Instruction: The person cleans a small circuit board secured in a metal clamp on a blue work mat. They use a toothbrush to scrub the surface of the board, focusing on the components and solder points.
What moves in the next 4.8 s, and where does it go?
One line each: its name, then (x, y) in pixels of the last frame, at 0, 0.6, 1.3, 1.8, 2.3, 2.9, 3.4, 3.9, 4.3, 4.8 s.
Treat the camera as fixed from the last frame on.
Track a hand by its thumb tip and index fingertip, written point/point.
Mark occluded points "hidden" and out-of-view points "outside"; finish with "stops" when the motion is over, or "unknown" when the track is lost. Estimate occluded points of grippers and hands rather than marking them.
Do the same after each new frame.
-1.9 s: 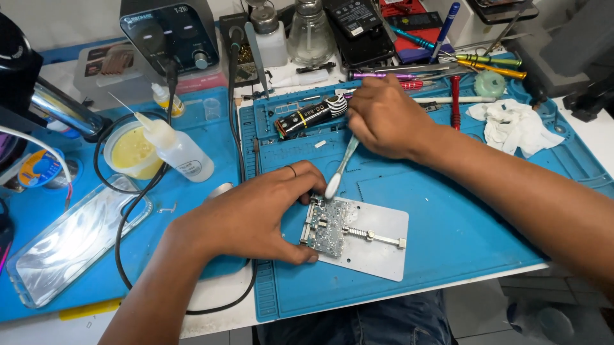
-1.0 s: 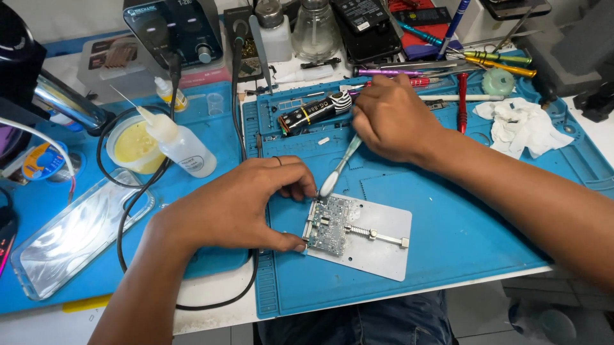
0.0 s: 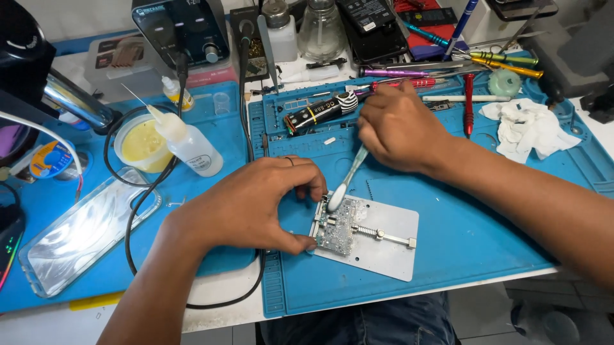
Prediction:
pale green and white toothbrush: (356, 166) (341, 205) (364, 172) (368, 166) (371, 161) (364, 187) (359, 202) (353, 210) (355, 206) (352, 196)
left hand: (311, 246)/(315, 206) (312, 247)/(318, 205) (311, 245)/(326, 206) stops
right hand: (362, 124)/(377, 132) (338, 156)/(357, 161) (361, 126)/(374, 134) (367, 120)/(379, 127) (373, 116)/(389, 125) (366, 139)/(376, 148) (354, 150)/(370, 156) (345, 159)/(363, 160) (351, 156)/(368, 161) (349, 146)/(365, 153)

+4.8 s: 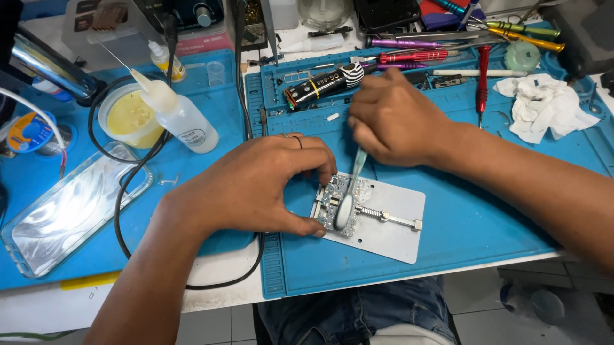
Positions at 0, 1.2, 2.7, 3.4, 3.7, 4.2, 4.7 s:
pale green and white toothbrush: (355, 175) (358, 138) (355, 155) (346, 170) (356, 163) (356, 176) (357, 182)
left hand: (321, 233)/(327, 189) (309, 227)/(322, 186) stops
right hand: (353, 123)/(369, 130) (369, 90)/(381, 97) (366, 106)/(379, 113) (348, 121)/(361, 127) (362, 114)/(374, 126) (355, 122)/(368, 128) (354, 127)/(370, 134)

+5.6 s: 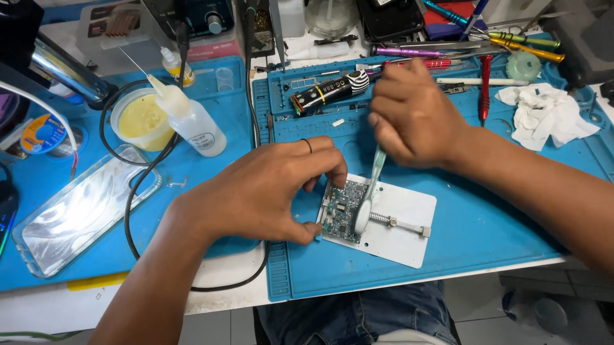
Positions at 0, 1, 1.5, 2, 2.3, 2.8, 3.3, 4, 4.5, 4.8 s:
pale green and white toothbrush: (373, 179) (358, 204) (363, 181) (372, 151) (351, 193) (352, 162) (359, 143) (344, 195) (346, 189) (368, 135)
left hand: (314, 235)/(332, 191) (315, 235)/(335, 191) (315, 236)/(335, 188) (317, 238)/(337, 187) (319, 238)/(337, 180) (317, 238)/(343, 172) (315, 234)/(327, 187) stops
right hand: (377, 119)/(389, 125) (347, 148)/(363, 150) (357, 131)/(371, 137) (373, 103)/(385, 111) (344, 141)/(363, 146) (359, 114)/(371, 121) (371, 97)/(386, 104) (340, 145)/(362, 148) (346, 134)/(365, 140) (381, 90)/(394, 98)

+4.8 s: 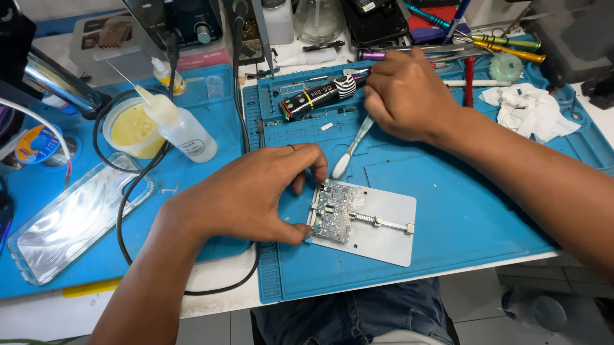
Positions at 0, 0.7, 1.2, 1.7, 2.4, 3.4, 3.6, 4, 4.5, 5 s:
pale green and white toothbrush: (359, 137) (362, 137) (352, 176) (341, 195) (356, 147) (364, 141) (352, 195) (354, 193) (352, 198) (343, 195)
left hand: (305, 237)/(318, 191) (304, 237)/(317, 189) (306, 238)/(328, 164) (309, 239)/(331, 157) (309, 240)/(332, 158) (308, 240)/(331, 158) (308, 240)/(331, 162) stops
right hand: (369, 93)/(383, 100) (375, 85)/(391, 99) (355, 118)/(368, 127) (341, 136)/(352, 146) (364, 103)/(373, 111) (370, 96)/(384, 107) (342, 143)/(358, 146) (346, 135)/(362, 139) (342, 147)/(353, 148) (333, 148)/(344, 149)

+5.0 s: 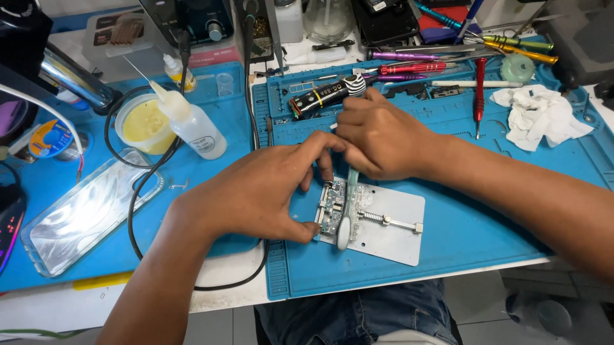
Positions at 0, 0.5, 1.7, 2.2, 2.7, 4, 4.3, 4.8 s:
pale green and white toothbrush: (350, 194) (348, 169) (348, 171) (354, 146) (358, 147) (361, 143) (354, 171) (363, 149)
left hand: (316, 239)/(345, 160) (318, 237)/(344, 155) (316, 237)/(334, 174) stops
right hand: (341, 146)/(352, 147) (349, 121)/(362, 127) (349, 124)/(363, 132) (364, 103)/(377, 108) (371, 101)/(382, 107) (373, 99)/(389, 110) (354, 122)/(368, 127) (369, 104)/(383, 112)

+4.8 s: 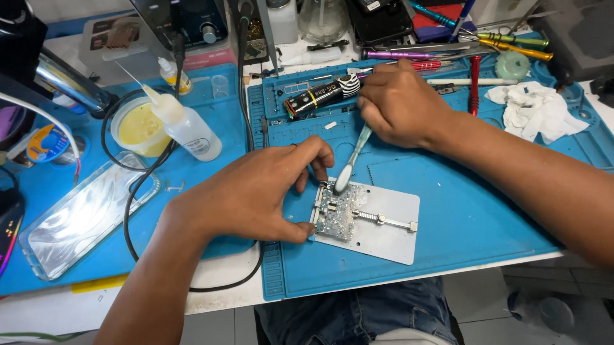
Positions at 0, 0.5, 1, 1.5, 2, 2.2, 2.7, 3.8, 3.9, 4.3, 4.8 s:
pale green and white toothbrush: (358, 149) (363, 169) (354, 194) (352, 193) (357, 164) (355, 172) (338, 195) (360, 143) (349, 176) (357, 162) (353, 170)
right hand: (363, 104)/(377, 111) (362, 119)/(379, 126) (344, 144)/(363, 146) (345, 144)/(360, 147) (352, 117)/(367, 122) (353, 124)/(368, 132) (327, 147)/(348, 151) (368, 96)/(383, 103) (350, 128)/(361, 132) (360, 115)/(373, 121) (354, 123)/(370, 129)

